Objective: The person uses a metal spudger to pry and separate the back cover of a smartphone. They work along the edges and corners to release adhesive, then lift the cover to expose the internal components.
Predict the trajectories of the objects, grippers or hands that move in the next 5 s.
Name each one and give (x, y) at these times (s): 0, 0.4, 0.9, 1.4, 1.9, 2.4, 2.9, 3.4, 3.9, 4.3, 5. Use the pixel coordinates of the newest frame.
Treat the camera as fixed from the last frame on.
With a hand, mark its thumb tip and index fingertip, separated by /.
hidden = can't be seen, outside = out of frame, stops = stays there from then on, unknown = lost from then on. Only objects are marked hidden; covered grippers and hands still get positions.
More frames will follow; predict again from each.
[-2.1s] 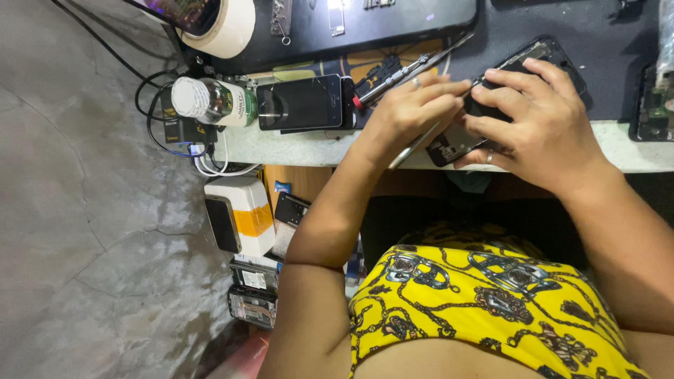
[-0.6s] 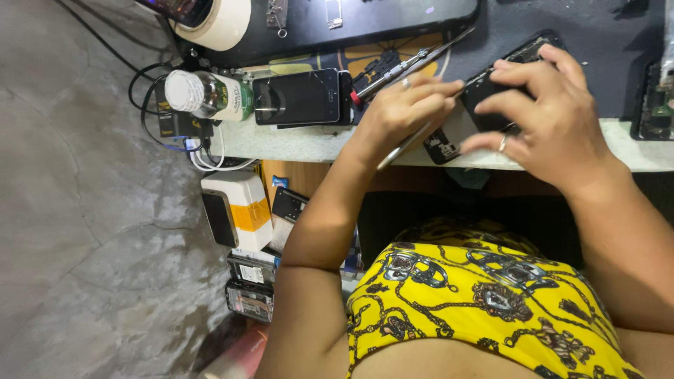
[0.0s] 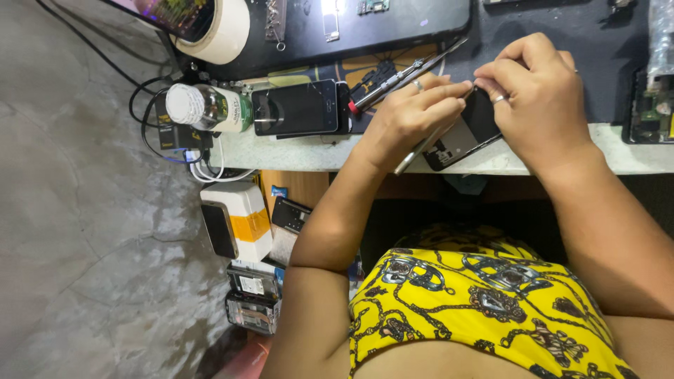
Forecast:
thin metal spudger: (428, 140) (410, 148) (426, 147) (427, 149) (419, 166) (417, 180) (414, 178) (416, 175) (422, 161) (426, 150) (421, 157)
opened black smartphone frame: (495, 108) (494, 106) (494, 108) (497, 107) (485, 115) (467, 119) (468, 117) (467, 118) (467, 120) (468, 116) (463, 125)
left hand: (456, 113)/(458, 101) (436, 121)/(432, 119) (453, 120)/(453, 110) (454, 116)/(451, 112) (438, 138)/(437, 127) (430, 150)/(429, 141) (427, 145)/(426, 137) (430, 147)/(429, 139) (435, 139)/(435, 130) (439, 125)/(438, 117) (436, 131)/(434, 123)
right hand: (488, 84)/(486, 81) (495, 80)/(490, 82) (516, 60)/(522, 64) (523, 146)/(545, 125) (497, 143)/(498, 124) (456, 136)/(463, 112) (444, 127)/(457, 87) (450, 123)/(455, 85) (462, 121)/(455, 85) (461, 120)/(455, 79) (458, 126)/(449, 85)

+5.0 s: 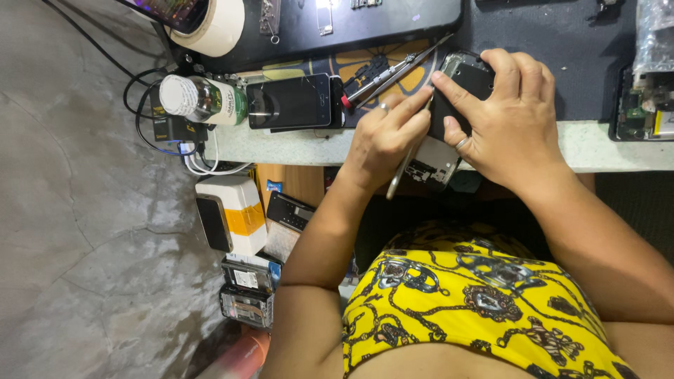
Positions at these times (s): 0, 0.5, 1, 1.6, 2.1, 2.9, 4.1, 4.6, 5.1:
thin metal spudger: (410, 152) (412, 147) (412, 143) (407, 155) (406, 153) (407, 154) (419, 133) stops
left hand: (425, 126)/(423, 118) (425, 120)/(424, 111) (426, 114)/(427, 107) (421, 130)/(420, 122) (420, 126)/(419, 117) (422, 127)/(420, 119) (434, 104)/(434, 95) (431, 103)/(433, 93) (430, 108)/(431, 97)
right hand: (447, 121)/(439, 80) (446, 119)/(441, 81) (445, 123)/(439, 80) (449, 123)/(438, 84) (452, 122)/(456, 79) (453, 121)/(458, 81) (455, 122)/(461, 81) stops

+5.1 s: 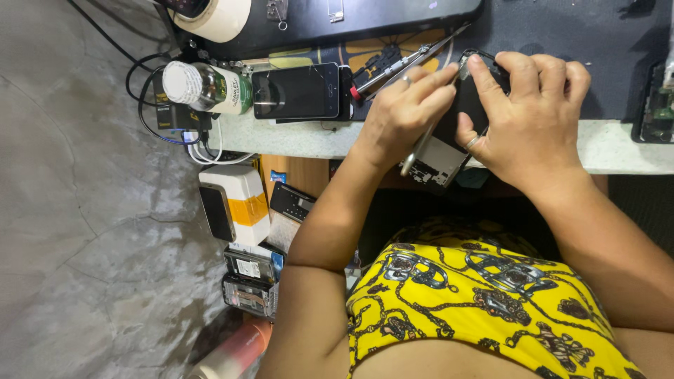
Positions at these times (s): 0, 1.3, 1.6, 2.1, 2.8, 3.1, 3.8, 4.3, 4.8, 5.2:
thin metal spudger: (429, 131) (438, 118) (432, 128) (437, 115) (437, 116) (428, 133) (392, 191) (439, 119) (439, 116) (431, 127)
opened black smartphone frame: (458, 118) (458, 117) (458, 119) (458, 117) (458, 118) (458, 118) (459, 121) (458, 120) (458, 121) (463, 131)
left hand: (444, 102)/(446, 91) (453, 95)/(455, 83) (447, 99)/(449, 89) (454, 90)/(454, 79) (452, 91)/(455, 79) (443, 108)/(444, 95) (407, 166)/(405, 156) (454, 92)/(456, 80) (458, 82)/(459, 70) (443, 100)/(445, 89)

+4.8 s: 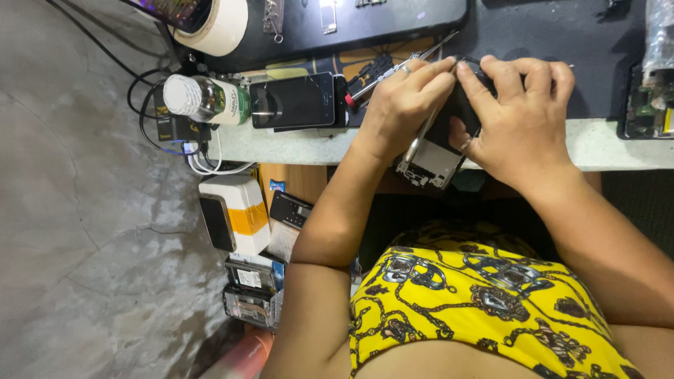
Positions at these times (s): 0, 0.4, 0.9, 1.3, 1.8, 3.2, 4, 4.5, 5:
thin metal spudger: (431, 119) (423, 130) (421, 128) (417, 137) (408, 134) (399, 130) stops
opened black smartphone frame: (450, 123) (455, 133) stops
left hand: (448, 86)/(447, 75) (434, 104)/(435, 93) (432, 104)/(433, 92) (429, 109)/(428, 101) (422, 110)/(422, 100) (420, 101)/(421, 94) (423, 103)/(421, 100) (421, 97)/(418, 97) (421, 93)/(408, 105)
right hand: (454, 124)/(467, 74) (452, 127)/(460, 84) (450, 127)/(458, 84) (453, 134)/(450, 90) (454, 135)/(451, 93) (455, 135)/(451, 94) (444, 84)/(433, 68) (448, 75)/(453, 79) (481, 66)/(486, 75)

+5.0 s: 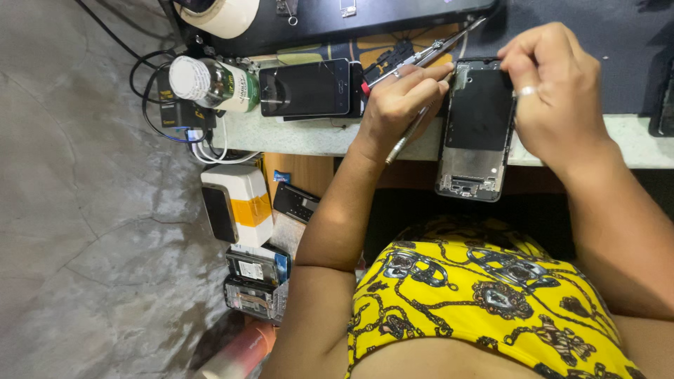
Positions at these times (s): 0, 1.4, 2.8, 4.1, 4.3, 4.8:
thin metal spudger: (418, 119) (426, 147) (425, 132) (424, 127) (427, 125) (427, 121)
opened black smartphone frame: (477, 130) (535, 109) stops
left hand: (445, 82)/(431, 95) (437, 119)/(444, 101) (444, 104)/(449, 94) (450, 98)/(448, 93) (452, 98)/(453, 89) (456, 89)/(448, 90)
right hand: (513, 54)/(518, 65) (477, 120)/(472, 92) (479, 125)/(474, 95) stops

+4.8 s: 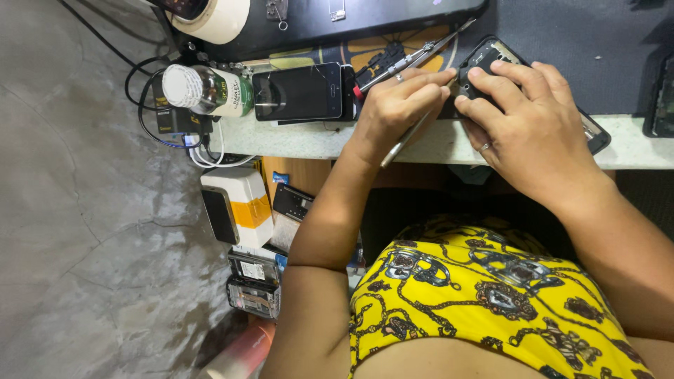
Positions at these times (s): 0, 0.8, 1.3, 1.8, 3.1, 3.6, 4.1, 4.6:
thin metal spudger: (417, 124) (420, 120) (418, 122) (424, 116) (427, 112) (428, 115) (437, 108) (406, 135)
left hand: (446, 93)/(438, 93) (449, 87)/(439, 90) (447, 88)/(441, 89) (449, 90)/(443, 89) (459, 77)/(455, 73) (460, 78)/(454, 77) (463, 79)/(457, 75) (434, 106)/(422, 108)

